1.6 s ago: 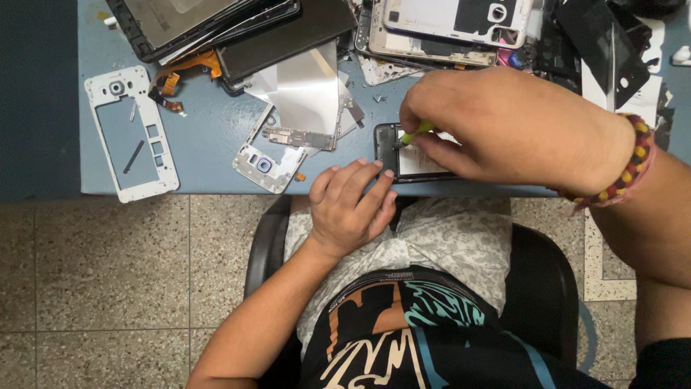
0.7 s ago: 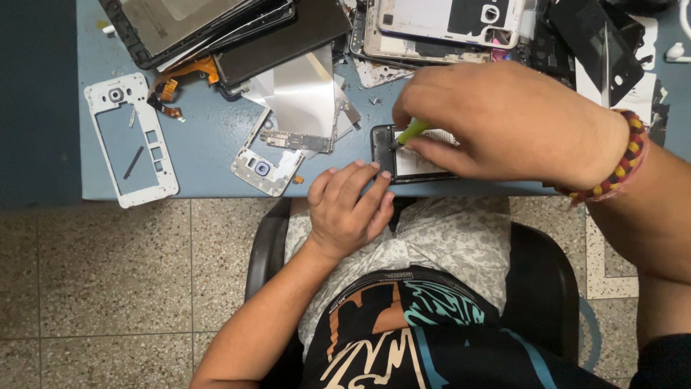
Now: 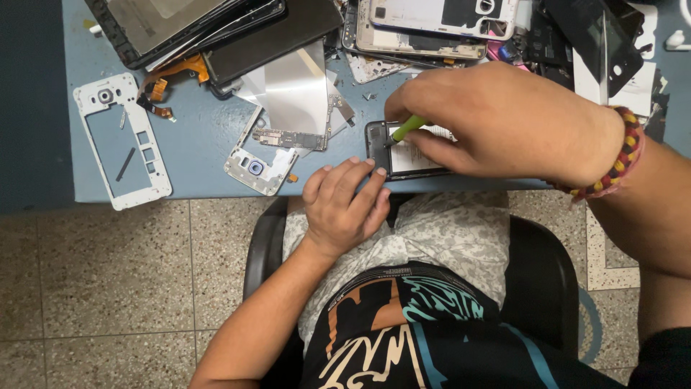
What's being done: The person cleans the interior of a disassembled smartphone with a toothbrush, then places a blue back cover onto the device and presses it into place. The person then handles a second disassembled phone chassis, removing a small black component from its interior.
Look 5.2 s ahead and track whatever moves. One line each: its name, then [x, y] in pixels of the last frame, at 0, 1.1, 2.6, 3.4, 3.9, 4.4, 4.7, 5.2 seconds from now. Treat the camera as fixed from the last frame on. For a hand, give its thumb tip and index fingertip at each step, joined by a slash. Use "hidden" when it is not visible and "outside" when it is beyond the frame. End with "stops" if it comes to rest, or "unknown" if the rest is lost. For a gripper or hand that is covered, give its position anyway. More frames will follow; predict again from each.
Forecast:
green screwdriver: [409, 126] [436, 121] [467, 95] stops
blue and pink toothbrush: hidden hidden [514, 80] [528, 107] [447, 173] [430, 168] [422, 181] [421, 180]
right hand: [417, 142]/[396, 112] [429, 147]/[430, 117] [515, 92]/[523, 86] [542, 126]/[554, 110] [462, 185]/[456, 170] [448, 192]/[439, 170] [440, 200]/[431, 181] [438, 198]/[431, 180]

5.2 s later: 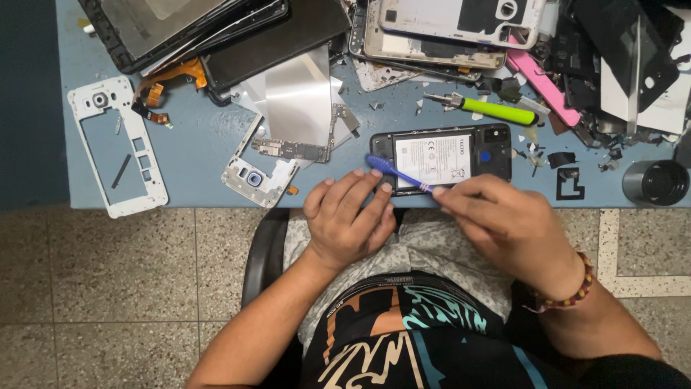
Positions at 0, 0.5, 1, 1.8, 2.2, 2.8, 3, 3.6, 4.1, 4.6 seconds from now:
blue and pink toothbrush: [429, 189] [523, 174] [499, 206] [502, 232] [496, 225] [479, 224] [470, 218] [472, 228] [564, 180] [505, 199]
left hand: [388, 204]/[386, 185] [401, 213]/[399, 189] [467, 212]/[456, 171] [458, 216]/[449, 175] [458, 210]/[449, 175] [421, 202]/[414, 173] [424, 201]/[413, 171] [426, 201]/[411, 170] [425, 197]/[412, 171] [426, 196]/[415, 169]
right hand: [446, 208]/[439, 189] [524, 196]/[533, 180] [512, 230]/[516, 211] [513, 258]/[514, 241] [512, 247]/[512, 229] [497, 245]/[494, 226] [490, 238]/[483, 222] [491, 251]/[488, 233] [558, 202]/[574, 185] [513, 222]/[519, 200]

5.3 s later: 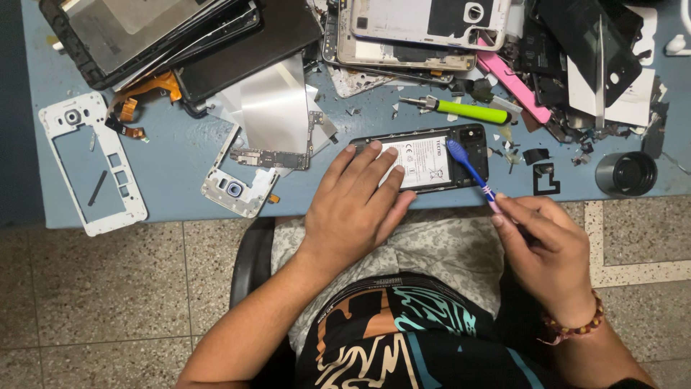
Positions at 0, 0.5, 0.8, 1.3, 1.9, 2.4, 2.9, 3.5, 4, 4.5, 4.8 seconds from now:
blue and pink toothbrush: [489, 196] [490, 202] [494, 198] [490, 200] [506, 181] [499, 180] [501, 177] [510, 174] [507, 179] [501, 189] [502, 190]
left hand: [411, 195]/[398, 170] [410, 195]/[397, 170] [408, 197]/[396, 172] [409, 194]/[396, 171] [450, 209]/[450, 165] [448, 218]/[455, 165] stops
right hand: [496, 219]/[500, 196] [499, 224]/[502, 199] [502, 224]/[506, 200] [500, 223]/[504, 199] [507, 209]/[511, 185] [502, 205]/[508, 181] [505, 205]/[511, 182] [512, 203]/[517, 178] [512, 206]/[517, 183] [507, 216]/[511, 191] [509, 217]/[513, 195]

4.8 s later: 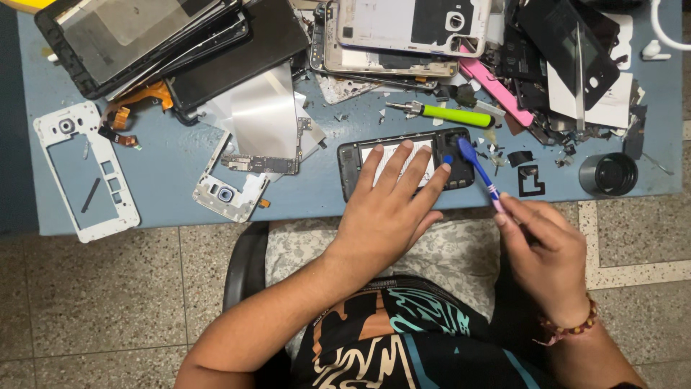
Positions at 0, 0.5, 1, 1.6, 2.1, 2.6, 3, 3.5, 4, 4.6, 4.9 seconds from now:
blue and pink toothbrush: [492, 192] [478, 218] [478, 217] [479, 215] [486, 212] [478, 223] [495, 218] [497, 216] [485, 222] [483, 223] [489, 217]
right hand: [500, 219]/[503, 197] [487, 241]/[489, 219] [486, 240]/[488, 219] [485, 240]/[488, 218] [489, 239]/[492, 217] [489, 245]/[492, 225] [495, 246]/[499, 226] [495, 244]/[500, 225] [494, 242]/[498, 224] [492, 245]/[494, 225] [495, 239]/[499, 220]

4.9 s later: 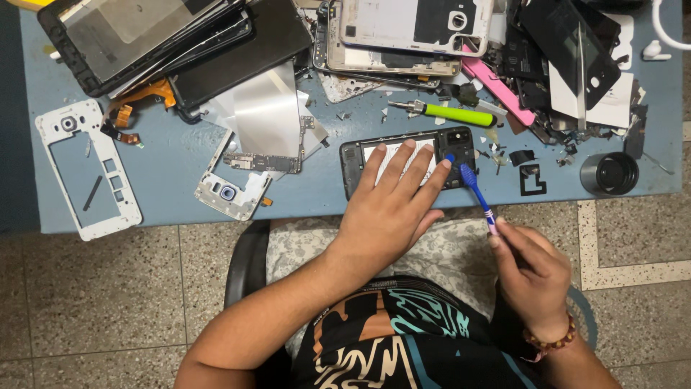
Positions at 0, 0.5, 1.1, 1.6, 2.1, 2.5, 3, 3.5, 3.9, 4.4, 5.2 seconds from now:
blue and pink toothbrush: [489, 217] [489, 217] [492, 210] [481, 209] [483, 206] [493, 200] [489, 202] [479, 214] [479, 212] [487, 212] [471, 192]
right hand: [496, 239]/[500, 220] [494, 240]/[500, 221] [496, 235]/[501, 214] [491, 231]/[495, 207] [493, 229]/[495, 206] [496, 228]/[499, 204] [493, 230]/[496, 208] [489, 234]/[490, 213] [486, 236]/[487, 216] [492, 235]/[494, 214] [478, 218]/[481, 195]

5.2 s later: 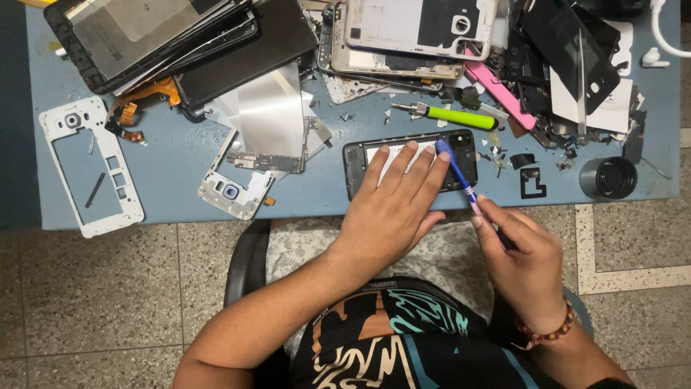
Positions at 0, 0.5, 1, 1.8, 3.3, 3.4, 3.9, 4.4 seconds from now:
blue and pink toothbrush: [471, 194] [475, 228] [486, 229] [473, 194] [492, 196] [496, 193] [489, 198] [489, 198]
right hand: [477, 220]/[481, 198] [483, 253]/[486, 233] [489, 252]/[495, 232] [479, 219]/[484, 197] [495, 221]/[502, 198] [497, 220]/[505, 197] [493, 222]/[501, 199] [492, 222]/[500, 198]

